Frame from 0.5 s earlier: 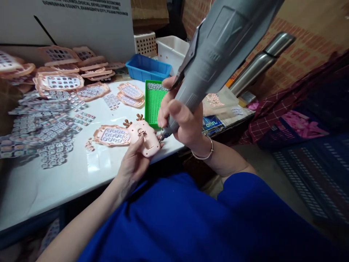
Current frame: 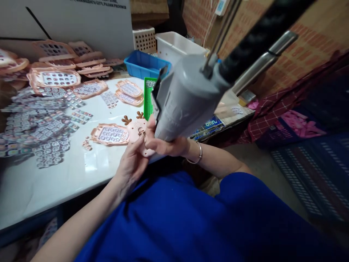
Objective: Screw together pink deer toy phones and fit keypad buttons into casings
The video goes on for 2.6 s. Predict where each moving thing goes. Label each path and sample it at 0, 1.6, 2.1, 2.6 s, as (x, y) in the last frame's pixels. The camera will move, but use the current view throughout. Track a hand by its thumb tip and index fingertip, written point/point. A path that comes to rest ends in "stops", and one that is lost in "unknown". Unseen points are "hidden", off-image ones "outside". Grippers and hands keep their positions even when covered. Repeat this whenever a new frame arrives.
gray electric screwdriver: (183, 98) (183, 64) (165, 90) (180, 40)
pink deer toy phone: (139, 134) (137, 135) (131, 132) hidden
left hand: (146, 134)/(143, 121) (146, 134)/(141, 137) (144, 133)/(141, 125) unknown
right hand: (133, 142)/(152, 136) (134, 116)/(129, 100) (111, 149)/(131, 143) (138, 106)/(130, 91)

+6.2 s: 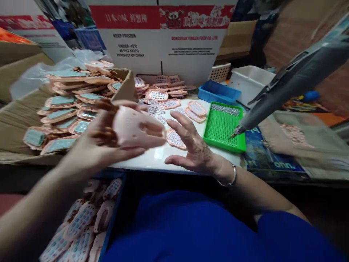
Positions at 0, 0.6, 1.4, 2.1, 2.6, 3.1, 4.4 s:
pink deer phone shell with antlers: (135, 128) (173, 135) (174, 147) (185, 159) (184, 160) (183, 161) (191, 150)
left hand: (156, 154)/(150, 114) (165, 151)/(164, 146) (172, 147)/(172, 138) (178, 160)/(180, 148) (176, 156)/(179, 148) (176, 161)/(177, 151) (187, 160)/(187, 154)
right hand: (167, 162)/(163, 126) (170, 144)/(171, 127) (172, 158)/(170, 137) (186, 152)/(183, 149) (181, 154)/(181, 148) (183, 152)/(179, 150) (197, 145)/(196, 137)

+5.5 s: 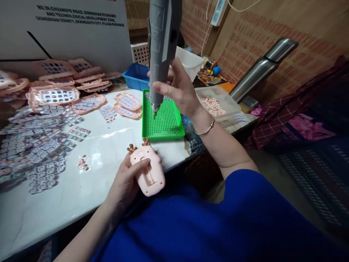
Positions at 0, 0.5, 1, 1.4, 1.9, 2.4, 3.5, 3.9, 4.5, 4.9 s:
gray electric screwdriver: (162, 44) (185, 81) (205, 62) (201, 64) (196, 66) (179, 83) (147, 81) (169, 83) (183, 84) (189, 74)
pink deer phone shell with antlers: (147, 170) (150, 171) (150, 171) (148, 173) (149, 172) (148, 171) (150, 174) (150, 178) (151, 185) (134, 153)
left hand: (153, 157)/(149, 150) (156, 156)/(149, 150) (155, 157)/(147, 151) (154, 159)/(147, 151) (155, 158)/(147, 150) (154, 156)/(147, 151) (154, 160)/(149, 149) (153, 160)/(150, 151) (155, 182)/(160, 172) (130, 150)/(134, 139)
right hand: (154, 85)/(158, 63) (162, 97)/(168, 91) (166, 91)/(171, 79) unknown

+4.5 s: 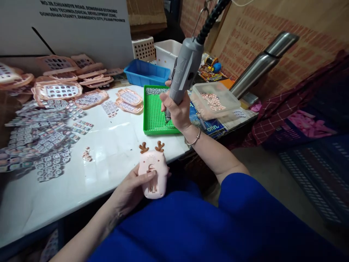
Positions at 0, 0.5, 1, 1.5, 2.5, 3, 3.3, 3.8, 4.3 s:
gray electric screwdriver: (183, 75) (189, 64) (178, 71) (168, 89) (200, 50) (166, 94) (154, 111) (174, 77) (171, 80)
pink deer phone shell with antlers: (153, 173) (136, 145) (133, 145) (134, 146) (134, 144) (126, 145) (124, 142) (135, 145) (135, 145)
left hand: (156, 170)/(161, 162) (133, 142)/(135, 132) (130, 140)/(130, 130) (139, 143)/(133, 128) (139, 143)/(132, 130) (140, 145)/(128, 125) (141, 143)/(128, 124) (138, 142)/(132, 131) (136, 141)/(133, 133)
right hand: (160, 91)/(165, 85) (161, 85)/(167, 78) (132, 127)/(131, 102) (128, 131)/(137, 120) (158, 89)/(163, 77) unknown

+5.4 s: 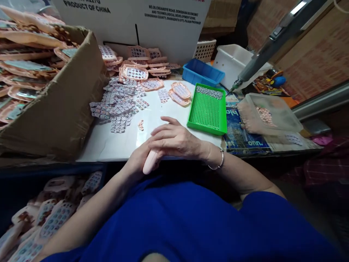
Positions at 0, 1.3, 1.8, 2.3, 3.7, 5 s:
pink deer phone shell with antlers: (152, 159) (142, 149) hidden hidden hidden hidden
pink keypad front casing: (181, 90) (181, 90) (177, 88) (175, 92) (157, 136) hidden
pink keypad front casing: (179, 99) (179, 99) (179, 99) (175, 99) (167, 117) (167, 117)
right hand: (156, 155)/(148, 149) (154, 147)/(159, 136) (173, 104)/(173, 99) (177, 98)/(178, 97) (158, 130)/(154, 104) (149, 148)/(147, 129)

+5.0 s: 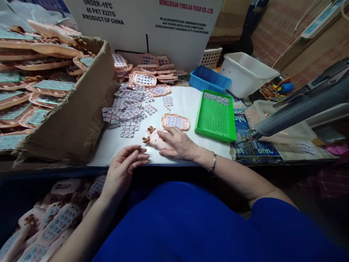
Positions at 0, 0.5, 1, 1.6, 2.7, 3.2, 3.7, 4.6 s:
gray electric screwdriver: (305, 106) (305, 106) (305, 106) (301, 70) (320, 74) (315, 82) (297, 89) (280, 95)
pink deer phone shell with antlers: (160, 140) (171, 146) (176, 152) (189, 185) (203, 155) (203, 155) (204, 157) (204, 153)
left hand: (143, 151)/(142, 147) (168, 152)/(167, 149) (170, 156)/(169, 144) (191, 171)/(193, 165) (212, 145)/(203, 139) (212, 144)/(203, 137) (214, 145)/(204, 140) (212, 144)/(204, 137)
right hand: (158, 154)/(156, 134) (174, 158)/(169, 136) (182, 153)/(177, 145) (279, 93)/(269, 79) (263, 97)/(252, 87) (250, 110)/(234, 99) unknown

